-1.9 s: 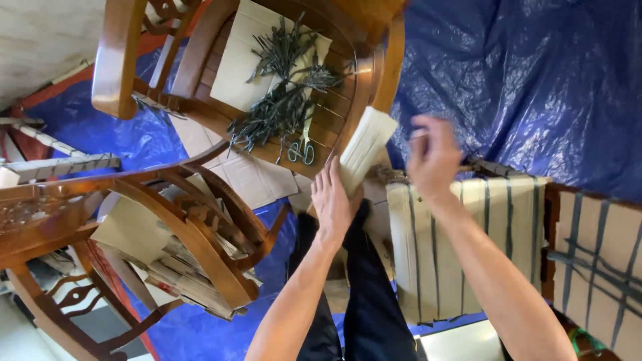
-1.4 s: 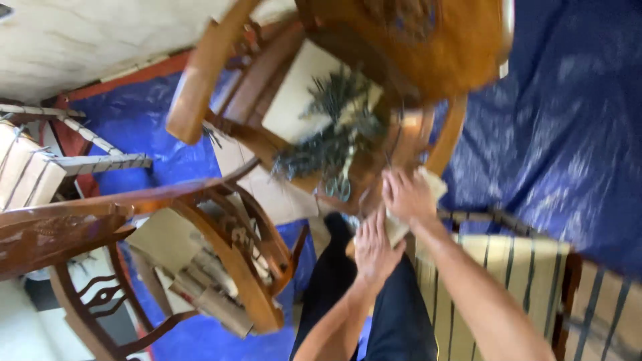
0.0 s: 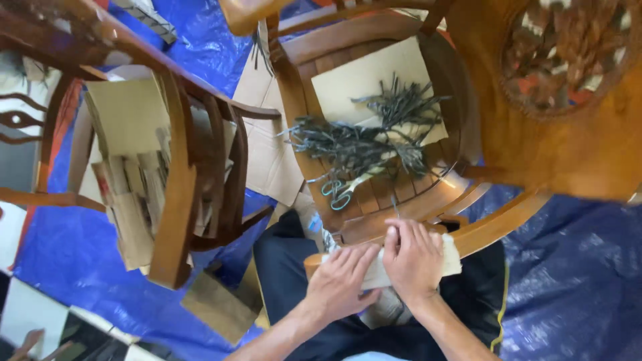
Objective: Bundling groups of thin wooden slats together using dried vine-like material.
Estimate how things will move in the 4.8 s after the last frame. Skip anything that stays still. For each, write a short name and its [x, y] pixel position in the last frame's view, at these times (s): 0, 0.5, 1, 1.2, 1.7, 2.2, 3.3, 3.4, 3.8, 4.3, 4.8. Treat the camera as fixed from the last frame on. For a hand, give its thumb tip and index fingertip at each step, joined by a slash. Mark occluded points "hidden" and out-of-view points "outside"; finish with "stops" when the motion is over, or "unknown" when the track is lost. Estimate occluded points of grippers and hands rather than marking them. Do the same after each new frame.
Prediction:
pale folded cardboard strip: [401, 263] [394, 244] [396, 249] [397, 249] [393, 250] [399, 257] [387, 260] [386, 256] [383, 246] [385, 255] [383, 259]
dark tying strand: [395, 206] hidden hidden hidden hidden hidden [385, 302] [381, 299] [383, 289] [408, 313] [412, 306]
left hand: [378, 292]/[373, 246] [385, 289]/[371, 250] [382, 286]/[366, 257] [382, 288]/[366, 254] [336, 286]/[330, 259] [379, 285]/[367, 256] [383, 307]/[400, 281] [395, 295]/[395, 271] [408, 230]/[386, 216] [418, 260]/[413, 252] [415, 268]/[410, 260]
right hand: [392, 229]/[391, 223] [398, 232]/[399, 226] [392, 241]/[393, 237] [396, 239]/[393, 232] [389, 237]/[393, 234] [458, 280]/[475, 266] [425, 265]/[410, 249] [422, 260]/[408, 245] [418, 253]/[410, 239] [420, 255]/[410, 254] [420, 265]/[410, 267]

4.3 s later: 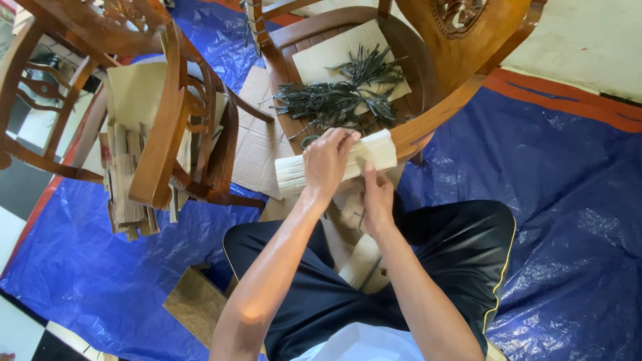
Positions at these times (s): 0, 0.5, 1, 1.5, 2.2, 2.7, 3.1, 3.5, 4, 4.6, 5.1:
dark tying strand: [359, 218] [360, 206] [362, 193] [378, 158] [359, 158] [363, 155] [368, 154] [363, 160] [361, 157] [364, 162] [361, 162]
left hand: [356, 135]/[354, 135] [355, 147]/[352, 142] [354, 145]/[349, 143] [356, 145]/[351, 144] [350, 148]/[348, 149] [368, 175]/[342, 160] [374, 174]/[354, 164] [359, 170]/[356, 163] [353, 168]/[349, 164] [358, 168]/[357, 159] [360, 178]/[354, 174]
right hand: [371, 164]/[364, 172] [370, 170]/[363, 179] [370, 187]/[362, 175] [361, 152]/[358, 146] [353, 154]/[346, 148] [361, 155]/[356, 151] [367, 158]/[363, 159] [369, 163]/[366, 163] [366, 165]/[363, 161] [376, 173]/[367, 169] [370, 175]/[368, 168]

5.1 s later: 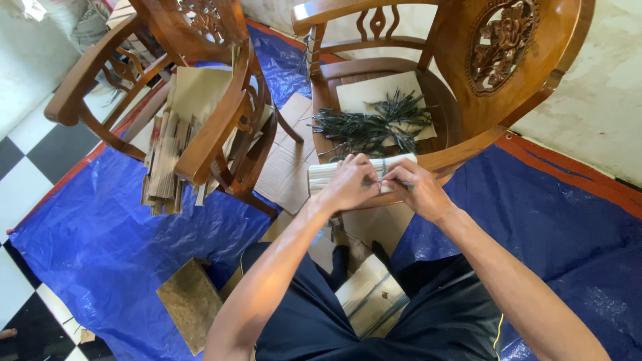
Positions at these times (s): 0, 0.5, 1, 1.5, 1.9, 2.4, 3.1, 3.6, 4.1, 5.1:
left hand: [378, 188]/[373, 184] [388, 206]/[380, 190] [389, 206]/[381, 199] [386, 199]/[381, 199] [389, 205]/[383, 204] [387, 206]/[384, 200] [384, 190]/[380, 191] [376, 169]/[377, 171] [380, 193]/[385, 177] [388, 195]/[381, 177]
right hand: [388, 185]/[388, 178] [387, 176]/[390, 172] [389, 168]/[392, 165] [390, 173]/[390, 171] [391, 165]/[396, 168] [387, 189]/[389, 181] [390, 185]/[387, 179] [388, 187]/[386, 182] [388, 191]/[389, 189] [389, 197]/[386, 185]

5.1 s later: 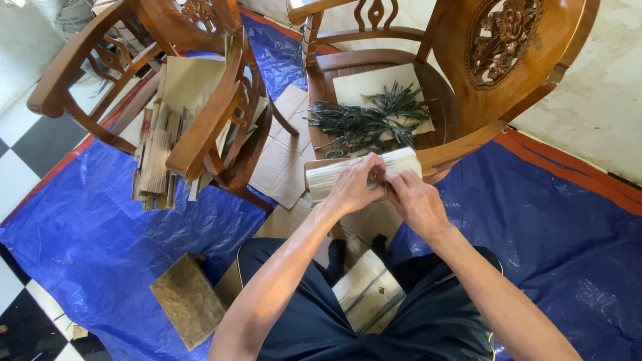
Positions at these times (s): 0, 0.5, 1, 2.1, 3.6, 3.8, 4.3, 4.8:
bundle of dark strands: [368, 117] [368, 117] [368, 117] [368, 117] [396, 92] [404, 90] [403, 109] [404, 106]
left hand: [387, 190]/[380, 172] [380, 180]/[386, 172] [380, 179]/[384, 174] [370, 168]/[373, 160] [384, 106]/[380, 98] [389, 111]/[377, 94] [382, 131]/[381, 112] [375, 105]/[376, 90]
right hand: [388, 193]/[386, 180] [388, 184]/[394, 178] [389, 182]/[395, 178] [409, 163]/[414, 159] [391, 122]/[395, 129] [392, 119]/[396, 122] [391, 121]/[397, 131] [392, 121]/[397, 124]

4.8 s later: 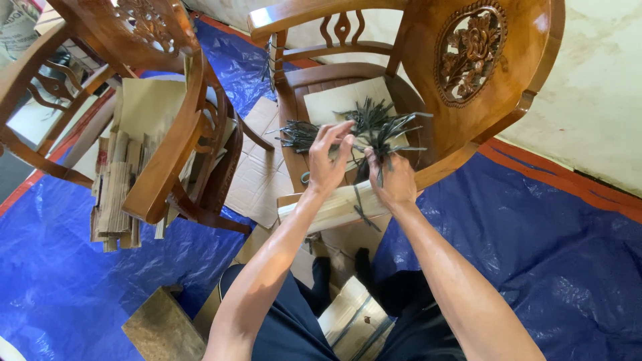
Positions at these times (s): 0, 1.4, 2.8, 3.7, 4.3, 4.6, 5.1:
bundle of dark strands: [379, 140] [371, 142] [372, 145] [337, 143] stops
dark tying strand: hidden [343, 131] [358, 124] [337, 141] [428, 212] [393, 222] [350, 235]
left hand: [350, 137]/[349, 121] [349, 131]/[357, 124] [358, 110]/[354, 109] [272, 162]/[272, 159] [347, 211]/[338, 186] [334, 238]/[325, 199] [339, 229]/[325, 186]
right hand: [368, 151]/[375, 152] [371, 165]/[374, 158] [373, 165]/[376, 160] [381, 150]/[382, 133] [419, 225]/[407, 226] [409, 261]/[394, 262] [348, 246]/[347, 248]

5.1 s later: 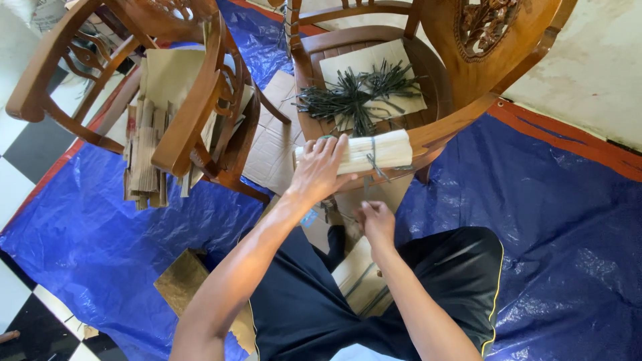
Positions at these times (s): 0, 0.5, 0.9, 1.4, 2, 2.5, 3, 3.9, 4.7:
dark tying strand: [367, 191] [360, 182] [353, 185] [355, 195] [353, 182] [346, 158] [352, 147] [347, 138] [352, 148]
left hand: [357, 178]/[343, 135] [362, 176]/[341, 143] [355, 157]/[339, 146] [345, 138]/[343, 135] [347, 137]/[345, 134] [343, 141]/[343, 135] [342, 138]/[341, 134] [345, 133]/[339, 131] [346, 135]/[344, 131]
right hand: [365, 201]/[364, 203] [359, 169]/[353, 170] [357, 163]/[355, 164] [353, 164]/[348, 160] [358, 185]/[356, 183] [364, 175]/[351, 163] [363, 149]/[355, 149] [356, 176]/[358, 171] [361, 159]/[358, 151]

